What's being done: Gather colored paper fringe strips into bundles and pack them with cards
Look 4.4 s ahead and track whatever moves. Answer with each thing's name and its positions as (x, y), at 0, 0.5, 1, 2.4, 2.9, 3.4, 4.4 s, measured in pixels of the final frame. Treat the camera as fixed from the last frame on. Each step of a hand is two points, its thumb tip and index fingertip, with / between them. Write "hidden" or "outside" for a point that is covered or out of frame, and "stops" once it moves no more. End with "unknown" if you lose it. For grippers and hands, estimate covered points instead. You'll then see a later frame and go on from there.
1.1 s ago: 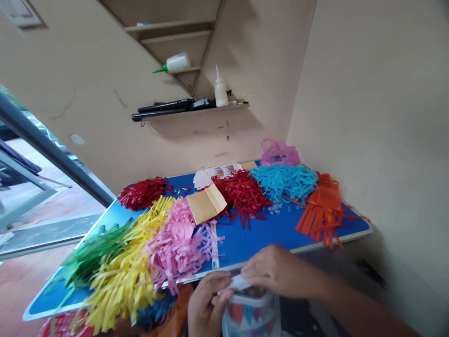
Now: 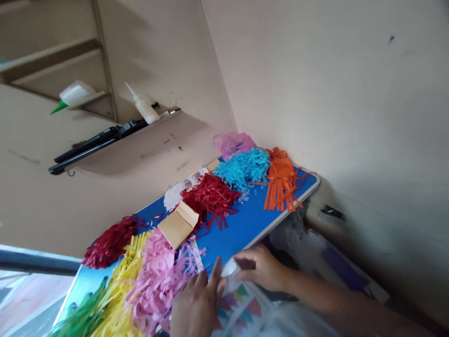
clear packet of colored tassels with printed card: (239, 305) (240, 306) (241, 306) (204, 273) stops
brown folded paper sheet: (178, 225) (178, 225) (178, 225) (172, 220) (186, 251) (201, 267) (182, 247)
left hand: (216, 279)/(219, 259) (224, 280)/(232, 259) (225, 281)/(232, 266) (178, 260)/(178, 253) (130, 277)/(141, 263) (142, 288)/(136, 270) (129, 238)/(138, 241)
right hand: (232, 280)/(235, 273) (232, 281)/(239, 279) (233, 284)/(244, 283) (183, 210)/(188, 215) (173, 216)/(179, 204) (178, 249)/(176, 243) (208, 217)/(210, 202)

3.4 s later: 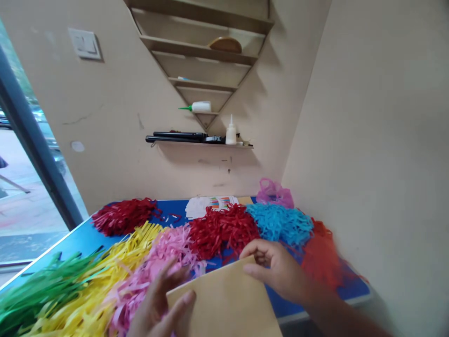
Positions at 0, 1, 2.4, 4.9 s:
clear packet of colored tassels with printed card: (225, 314) (225, 314) outside hidden
brown folded paper sheet: (224, 304) (200, 263) (176, 252) (176, 252)
left hand: (190, 286)/(180, 259) (187, 223)/(186, 230) outside unknown
right hand: (242, 269)/(238, 261) (255, 250)/(255, 235) outside unknown

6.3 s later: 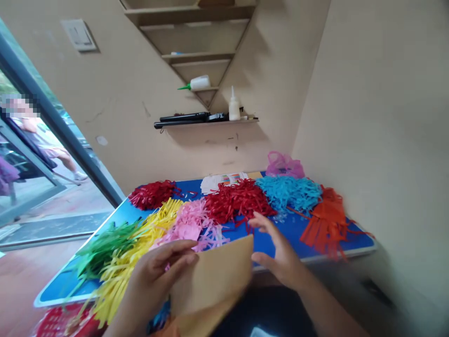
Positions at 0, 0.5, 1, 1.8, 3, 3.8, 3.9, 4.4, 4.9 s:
brown folded paper sheet: (210, 284) (240, 305) (247, 319) (249, 327) (255, 325) (250, 320) (250, 319) (249, 316) (252, 311)
left hand: (193, 256)/(194, 246) (213, 281)/(204, 256) (214, 284)/(212, 283) (217, 291)/(216, 299) (220, 292)/(221, 302) (216, 283)/(217, 285) (216, 284)/(216, 287) (214, 288)/(214, 286) (217, 284)/(214, 283)
right hand: (254, 255)/(256, 216) (259, 261)/(256, 253) (261, 262)/(260, 269) (258, 284)/(259, 271) (260, 275)/(265, 278) (260, 268)/(259, 274) (260, 271)/(258, 275) (262, 275)/(260, 270) (264, 269)/(262, 270)

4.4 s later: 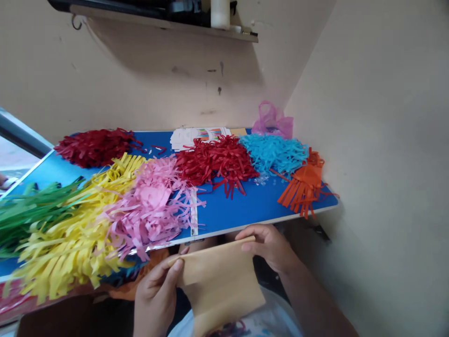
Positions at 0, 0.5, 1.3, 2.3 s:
brown folded paper sheet: (221, 283) (224, 280) (223, 273) (228, 278)
left hand: (181, 263)/(181, 257) (183, 261)/(181, 257) (177, 267)/(181, 268) (215, 251)/(214, 248)
right hand: (239, 248)/(237, 241) (242, 242)/(239, 240) (245, 225)/(238, 234) (240, 240)/(232, 247)

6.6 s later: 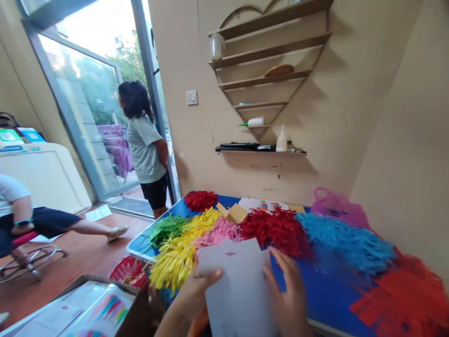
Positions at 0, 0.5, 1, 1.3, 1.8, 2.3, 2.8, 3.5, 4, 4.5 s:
white packaging card with hang slot: (237, 288) (222, 300) (221, 296) (220, 295) (249, 309) (244, 307) (244, 311) (252, 323) stops
left hand: (224, 273)/(230, 265) (222, 302)/(235, 277) unknown
right hand: (266, 270)/(264, 262) (241, 285)/(238, 271) unknown

